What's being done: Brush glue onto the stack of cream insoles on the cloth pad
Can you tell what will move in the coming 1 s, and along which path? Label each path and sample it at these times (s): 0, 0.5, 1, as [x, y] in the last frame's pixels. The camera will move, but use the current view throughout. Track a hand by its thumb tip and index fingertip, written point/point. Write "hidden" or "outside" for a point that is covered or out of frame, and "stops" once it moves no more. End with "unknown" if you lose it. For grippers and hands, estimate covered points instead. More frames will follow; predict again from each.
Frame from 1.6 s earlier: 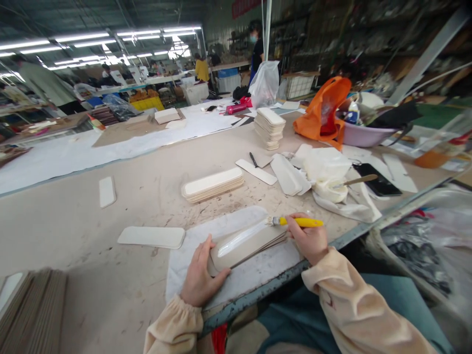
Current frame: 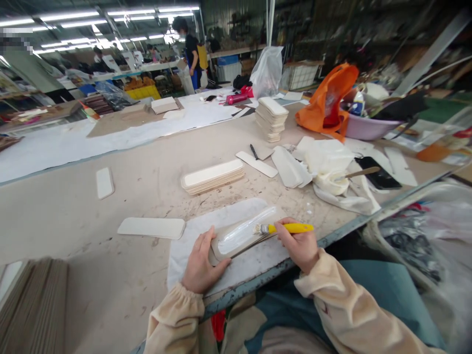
yellow-handled glue brush: [284, 228] [312, 217] [260, 235]
right hand: [277, 223]/[277, 229] [304, 211]/[304, 214] [255, 232]/[255, 233]

